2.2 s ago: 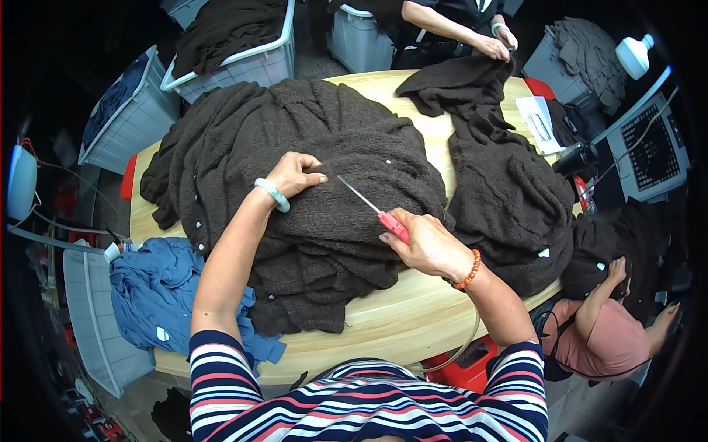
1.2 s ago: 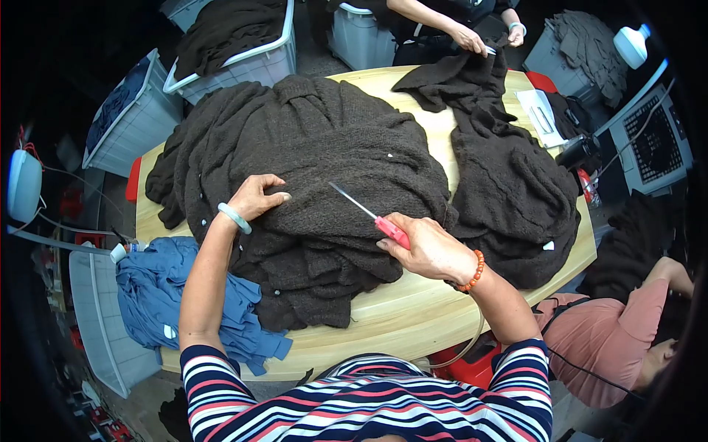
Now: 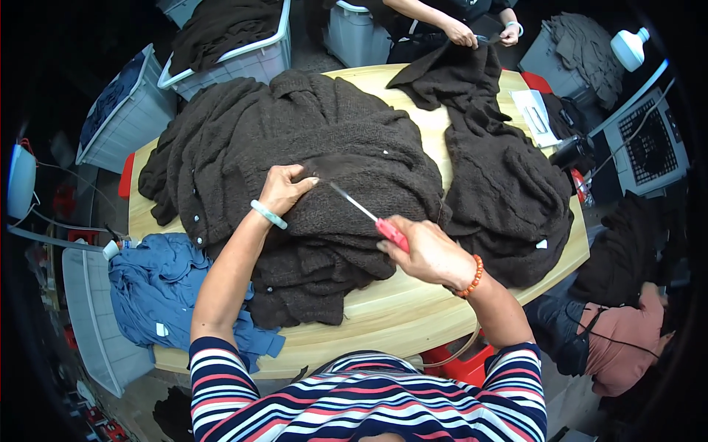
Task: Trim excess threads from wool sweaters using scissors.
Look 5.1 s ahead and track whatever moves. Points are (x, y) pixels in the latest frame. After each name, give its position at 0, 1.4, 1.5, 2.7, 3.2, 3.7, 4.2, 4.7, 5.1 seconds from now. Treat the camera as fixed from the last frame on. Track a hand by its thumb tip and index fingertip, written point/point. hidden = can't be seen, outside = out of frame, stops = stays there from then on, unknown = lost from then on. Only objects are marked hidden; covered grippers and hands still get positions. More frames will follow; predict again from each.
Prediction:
pink-handled tool with metal tip and hose: (383, 225) (399, 238) (400, 233) (423, 201) (416, 199) (429, 215) (406, 271) (382, 275) (393, 330)
dark brown buttoned wool sweater: (343, 177) (358, 175) (358, 175) (330, 183) (335, 207) (339, 205) (351, 200) stops
left hand: (316, 181)/(306, 186) (288, 176)/(279, 169) (274, 162)/(260, 152) (271, 210)/(266, 200) (346, 310)/(348, 306) (286, 278)/(279, 267) (348, 222)/(343, 191) (340, 239)/(339, 208) (334, 292)/(340, 273)
right hand: (381, 247)/(387, 233) (393, 257)/(393, 239) (396, 255)/(395, 238) (417, 219)/(414, 202) (412, 218)/(412, 202) (424, 233)/(423, 216) (408, 290)/(410, 271) (388, 291)/(397, 278) (398, 343)/(403, 329)

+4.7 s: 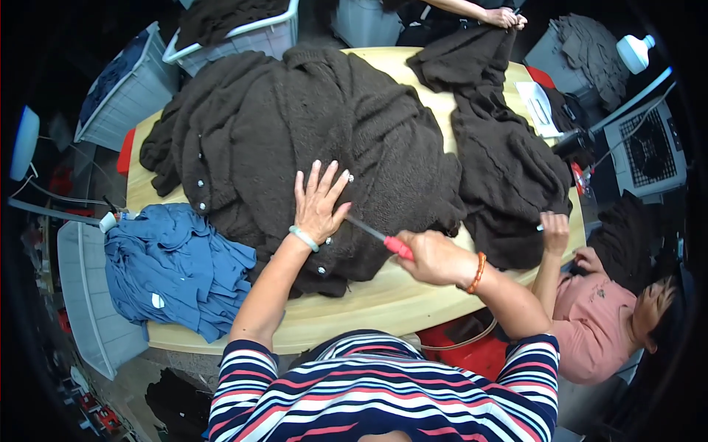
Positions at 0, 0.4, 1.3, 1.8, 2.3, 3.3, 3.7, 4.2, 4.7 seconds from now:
pink-handled tool with metal tip and hose: (391, 242) (399, 301) (372, 296) (386, 281) (375, 289) (374, 292) (375, 297) (371, 280) (380, 263)
dark brown buttoned wool sweater: (360, 171) (363, 172) (363, 171) (357, 172) (365, 171) (355, 172) (357, 173) (359, 173) (378, 176)
left hand: (347, 208)/(348, 176) (337, 263)/(345, 244) (323, 262)/(331, 240) (336, 231)/(336, 215) (335, 220)/(334, 210) (322, 247)/(320, 223) (321, 248)/(322, 234) (328, 221)/(328, 218) (348, 197)/(354, 190)
right hand: (396, 258)/(405, 246) (403, 314)/(408, 301) (378, 310)/(383, 296) (389, 300)/(390, 283) (383, 298)/(384, 284) (382, 307)/(386, 294) (382, 312)/(384, 297) (377, 297)/(381, 286) (384, 280)/(392, 271)

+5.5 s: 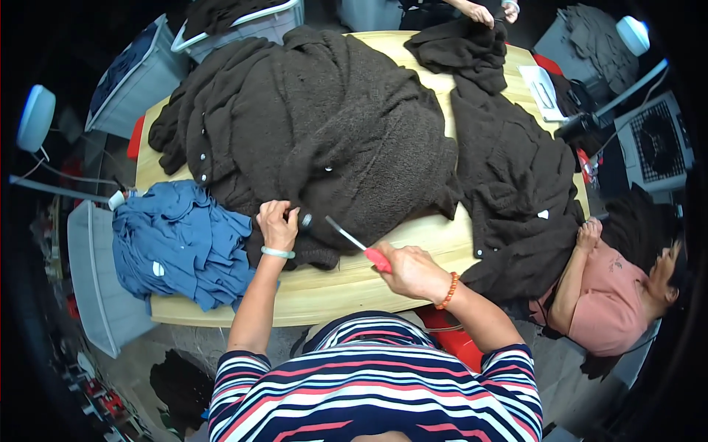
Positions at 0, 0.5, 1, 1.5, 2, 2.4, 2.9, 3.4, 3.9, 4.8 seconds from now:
pink-handled tool with metal tip and hose: (371, 253) (361, 249) (545, 203) (484, 197) (470, 203) (454, 197) (420, 194) outside (378, 183) (337, 188)
dark brown buttoned wool sweater: (354, 144) (373, 153) (432, 153) (410, 152) (407, 145) (340, 147) (348, 142) (338, 106) (322, 110) (327, 110)
left hand: (296, 210)/(289, 205) (440, 246)/(433, 237) (424, 197)/(431, 171) (430, 237)/(444, 215) (362, 163)/(361, 152) (220, 169)/(216, 166) (316, 227)/(300, 214) (248, 157)/(255, 146) (275, 154)/(274, 149) (260, 150)/(279, 144)
right hand: (380, 267)/(382, 255) (389, 261)/(387, 246) (536, 209)/(544, 199) (480, 211)/(482, 189) (466, 217)/(468, 197) (451, 212)/(451, 191) (419, 213)/(425, 190) (437, 4)/outside (378, 195)/(374, 177) (338, 204)/(343, 189)

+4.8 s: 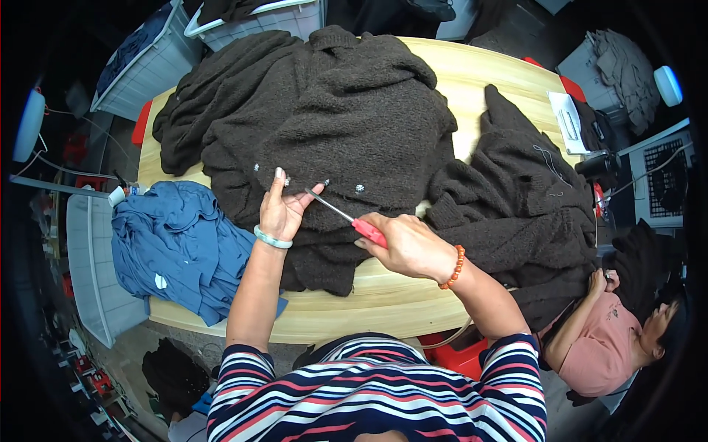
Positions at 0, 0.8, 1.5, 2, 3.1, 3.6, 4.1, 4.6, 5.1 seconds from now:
pink-handled tool with metal tip and hose: (361, 225) (400, 233) (412, 238) (422, 243) (384, 236) (461, 219) (450, 238) (476, 245) (468, 266)
dark brown buttoned wool sweater: (354, 130) (363, 131) (365, 130) (363, 131) (348, 135) (362, 148) (377, 158) (394, 162) (405, 161)
left hand: (276, 169)/(297, 163) (321, 179)/(327, 179) (345, 189)/(347, 193) (347, 192)/(348, 195) (265, 163)/(275, 153) (433, 265)/(438, 258) (314, 224)/(337, 224) (434, 267)/(430, 263) (439, 283)/(437, 278)
right hand: (362, 245)/(366, 225) (400, 253)/(399, 232) (414, 255)/(417, 240) (422, 262)/(424, 247) (385, 256)/(383, 236) (449, 239)/(440, 215) (447, 255)/(446, 233) (472, 260)/(474, 240) (468, 278)/(471, 267)

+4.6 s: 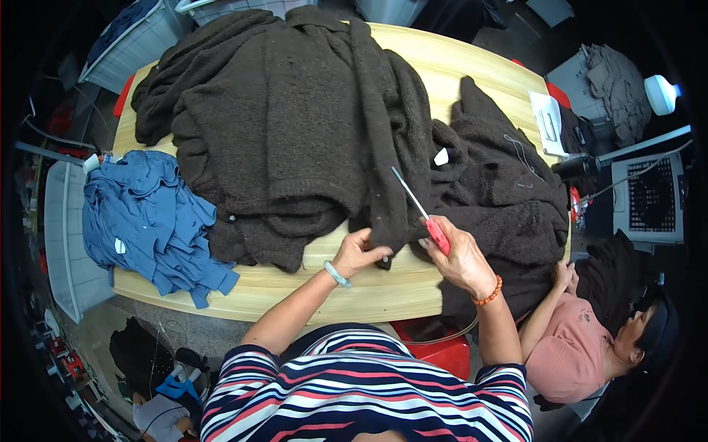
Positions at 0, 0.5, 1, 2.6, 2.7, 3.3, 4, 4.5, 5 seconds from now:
pink-handled tool with metal tip and hose: (431, 225) (425, 250) (372, 167) (454, 150) (455, 150) (425, 248) (432, 249) (449, 281) (424, 255)
dark brown buttoned wool sweater: (354, 138) (367, 139) (368, 137) (414, 165) (412, 163) (400, 156) (398, 157) (412, 166) (400, 163)
left hand: (389, 248)/(386, 244) (396, 269)/(394, 262) (394, 270)/(390, 266) (416, 227)/(418, 175) (411, 226)/(416, 174) (402, 227)/(410, 173) (399, 226)/(410, 178) (413, 254)/(429, 241) (399, 243)/(410, 232)
right hand: (426, 241)/(429, 220) (424, 262)/(429, 252) (371, 188)/(375, 169) (439, 166)/(449, 159) (440, 166)/(450, 160) (420, 258)/(427, 253) (429, 260)/(434, 254) (443, 286)/(449, 275) (422, 266)/(426, 261)

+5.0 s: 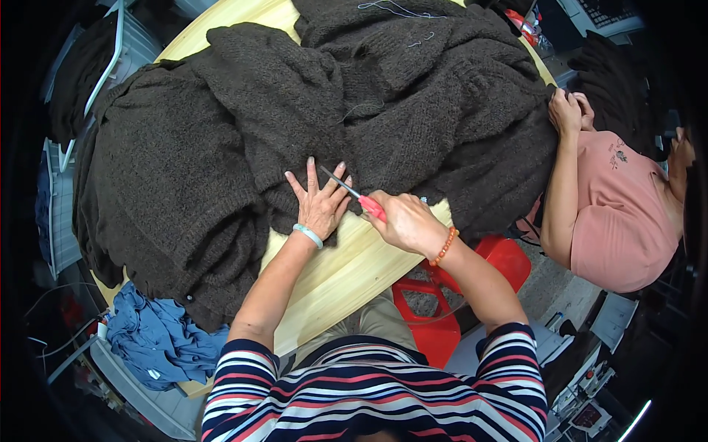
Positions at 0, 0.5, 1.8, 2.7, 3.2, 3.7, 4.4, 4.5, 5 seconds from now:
pink-handled tool with metal tip and hose: (366, 202) (374, 209) (384, 245) (350, 193) (346, 176) (398, 199) (470, 211) (467, 217) (417, 218)
dark brown buttoned wool sweater: (282, 127) (281, 131) (275, 136) (267, 122) (271, 118) (274, 118) outside (424, 26) (411, 51)
left hand: (346, 200)/(348, 181) (344, 200)/(346, 184) (333, 208)/(335, 193) (322, 179)/(321, 162) (323, 179)/(321, 162) (329, 150)/(263, 125) outside (508, 21)/outside (246, 196)/(245, 168)
right hand: (371, 218)/(376, 205) (378, 224)/(382, 211) (384, 259)/(384, 240) (351, 205)/(362, 196) (349, 195)/(361, 187) (393, 215)/(393, 193) (462, 225)/(457, 208) (460, 231)/(456, 215) (414, 235)/(410, 214)

